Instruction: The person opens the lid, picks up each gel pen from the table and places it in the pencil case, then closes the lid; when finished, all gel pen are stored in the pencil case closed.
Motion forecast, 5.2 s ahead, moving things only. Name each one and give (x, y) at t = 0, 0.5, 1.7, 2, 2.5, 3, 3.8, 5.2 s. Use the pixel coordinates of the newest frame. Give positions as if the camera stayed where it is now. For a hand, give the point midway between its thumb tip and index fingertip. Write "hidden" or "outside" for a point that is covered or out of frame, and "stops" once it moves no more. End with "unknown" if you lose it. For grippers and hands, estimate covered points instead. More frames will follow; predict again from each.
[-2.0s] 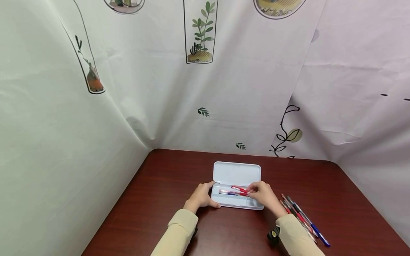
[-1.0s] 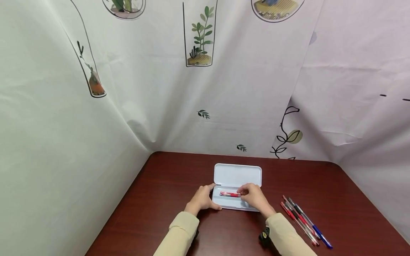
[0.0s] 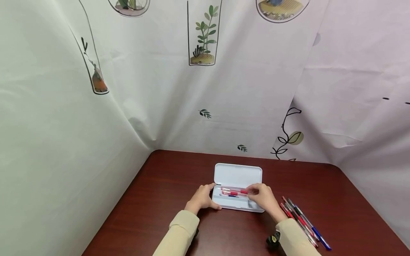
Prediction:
blue gel pen: (310, 225) (310, 225) (310, 225) (310, 225) (310, 225) (310, 225) (311, 226) (275, 199)
right hand: (246, 196) (254, 197) (282, 206) (287, 207) (297, 211) (303, 213) (306, 221) (271, 201)

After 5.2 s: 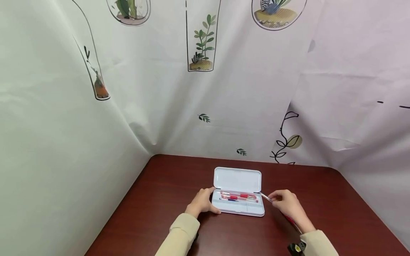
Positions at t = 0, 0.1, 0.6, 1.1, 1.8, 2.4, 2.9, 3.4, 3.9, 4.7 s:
blue gel pen: (275, 202) (268, 201) (246, 195) (236, 198) stops
black gel pen: (303, 221) (303, 221) (303, 221) (303, 221) (303, 221) (303, 221) (303, 221) (303, 221) (300, 218) (297, 214)
right hand: (270, 204) (265, 202) (243, 198) (234, 200) (249, 199) (288, 209) (298, 216) (300, 220) (299, 219) (295, 216)

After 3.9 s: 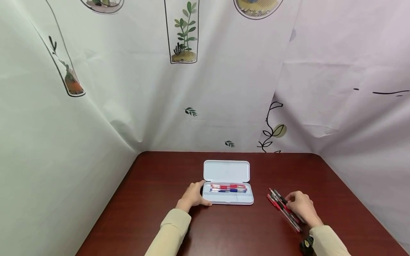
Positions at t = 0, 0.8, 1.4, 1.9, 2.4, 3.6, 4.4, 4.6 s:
black gel pen: (288, 205) (285, 201) (277, 195) (270, 194) (265, 193) (250, 190) (237, 190) (236, 189)
right hand: (286, 205) (283, 203) (276, 198) (268, 196) (263, 195) (249, 192) (236, 192) (234, 192)

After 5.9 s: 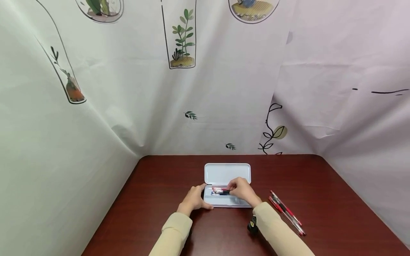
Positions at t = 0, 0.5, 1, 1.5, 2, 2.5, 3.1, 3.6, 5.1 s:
red gel pen: (286, 208) (286, 208) (286, 208) (286, 208) (286, 208) (286, 208) (286, 208) (287, 204) (274, 193)
right hand: (228, 195) (226, 194) (231, 193) (255, 192) (270, 194) (277, 198) (282, 204) (284, 204) (270, 195)

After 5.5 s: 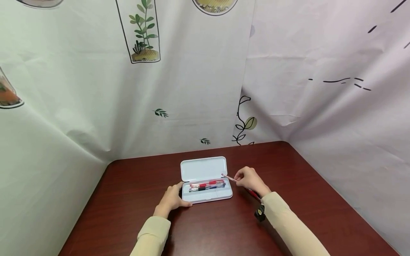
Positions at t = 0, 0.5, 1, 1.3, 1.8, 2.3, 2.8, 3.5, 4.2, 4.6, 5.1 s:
red gel pen: (238, 182) (228, 182) (222, 183) (219, 182) (213, 182) (207, 184) stops
right hand: (235, 184) (225, 184) (218, 186) (216, 185) (209, 185) (204, 186) (204, 184) (212, 182) (221, 182) (227, 181) (236, 181)

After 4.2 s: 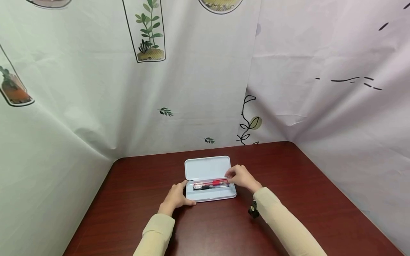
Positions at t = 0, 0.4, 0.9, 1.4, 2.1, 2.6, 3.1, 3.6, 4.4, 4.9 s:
black gel pen: (266, 199) (266, 199) (266, 199) (266, 199) (266, 199) (266, 199) (266, 197) (266, 197) (262, 192) (254, 188)
right hand: (225, 181) (231, 181) (240, 181) (245, 182) (255, 187) (260, 193) (262, 196) (263, 198) (258, 193) (250, 189)

